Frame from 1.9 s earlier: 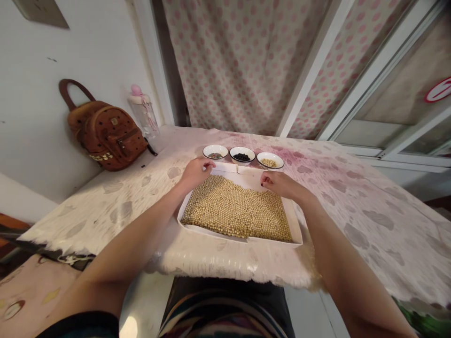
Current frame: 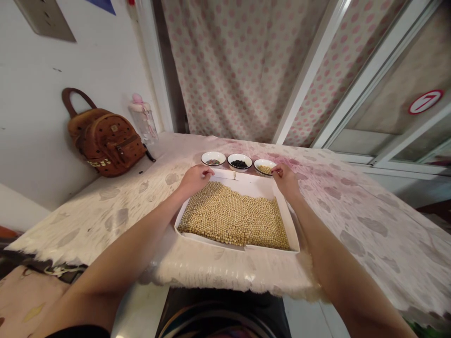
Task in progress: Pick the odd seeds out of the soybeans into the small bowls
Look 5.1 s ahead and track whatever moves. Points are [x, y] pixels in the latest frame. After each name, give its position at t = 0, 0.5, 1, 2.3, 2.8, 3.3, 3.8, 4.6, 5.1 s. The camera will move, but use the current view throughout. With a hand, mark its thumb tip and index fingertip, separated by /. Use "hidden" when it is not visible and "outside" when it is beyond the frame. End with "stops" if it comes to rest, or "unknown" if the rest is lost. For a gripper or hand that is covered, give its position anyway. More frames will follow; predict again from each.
right hand: [273, 172]/[271, 171] [280, 171]/[275, 170] [257, 193]/[254, 193] [261, 189]/[260, 190] [272, 170]/[273, 169] [277, 167]/[277, 168] [269, 175]/[263, 175] [257, 190]/[253, 191] [259, 184]/[255, 185]

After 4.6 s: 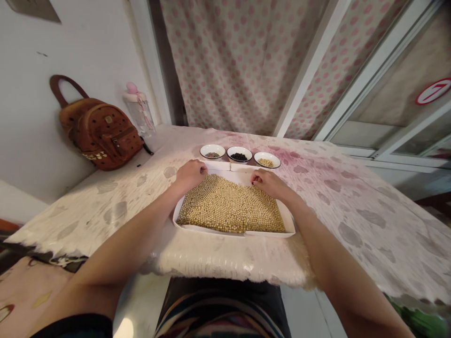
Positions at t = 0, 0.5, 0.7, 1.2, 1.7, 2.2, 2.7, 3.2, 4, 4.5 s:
right hand: [257, 183]/[253, 184] [259, 178]/[255, 178] [257, 181]/[254, 182] [256, 182]/[253, 182] [262, 176]/[258, 177] [260, 178]/[257, 181] [259, 180]/[256, 183] [273, 165]/[270, 164] [258, 182]/[253, 178] [257, 179]/[255, 180]

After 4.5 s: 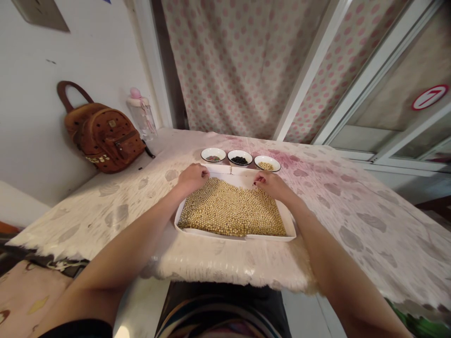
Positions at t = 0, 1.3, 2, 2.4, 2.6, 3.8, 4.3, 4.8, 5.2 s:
right hand: [258, 183]/[255, 183] [259, 182]/[257, 184] [260, 180]/[257, 181] [261, 178]/[257, 179] [273, 169]/[270, 167] [260, 182]/[256, 184] [256, 186]/[254, 187] [256, 185]/[252, 187] [257, 183]/[253, 184]

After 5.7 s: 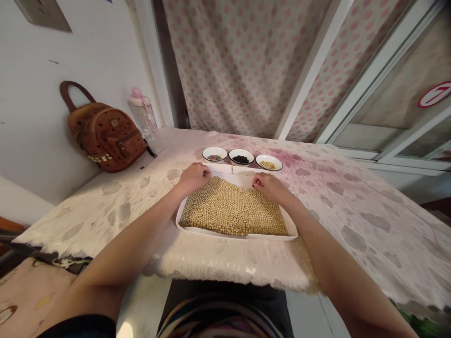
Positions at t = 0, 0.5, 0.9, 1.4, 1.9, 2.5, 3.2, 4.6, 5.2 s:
right hand: [257, 185]/[255, 187] [258, 183]/[257, 185] [256, 184]/[255, 186] [258, 184]/[255, 186] [272, 170]/[269, 168] [277, 167]/[275, 166] [263, 186]/[260, 187] [261, 183]/[259, 186] [268, 171]/[264, 171]

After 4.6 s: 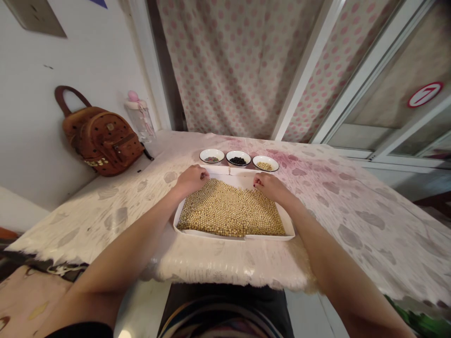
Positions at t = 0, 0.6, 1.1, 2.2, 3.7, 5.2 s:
right hand: [258, 184]/[256, 187] [264, 172]/[261, 172] [277, 168]/[273, 167] [275, 171]/[268, 170] [251, 186]/[248, 188] [267, 167]/[262, 167]

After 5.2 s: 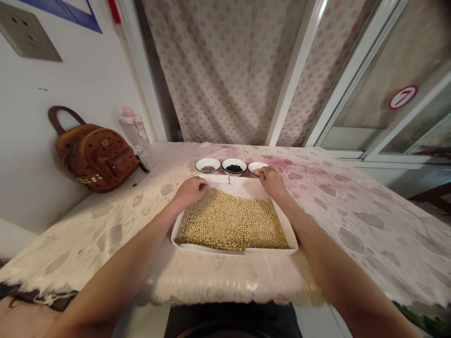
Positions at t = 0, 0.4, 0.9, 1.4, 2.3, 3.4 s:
right hand: [263, 174]/[258, 174] [255, 190]/[251, 191] [256, 198]/[254, 198] [257, 195]/[255, 197] [272, 175]/[269, 174] [253, 197]/[251, 197]

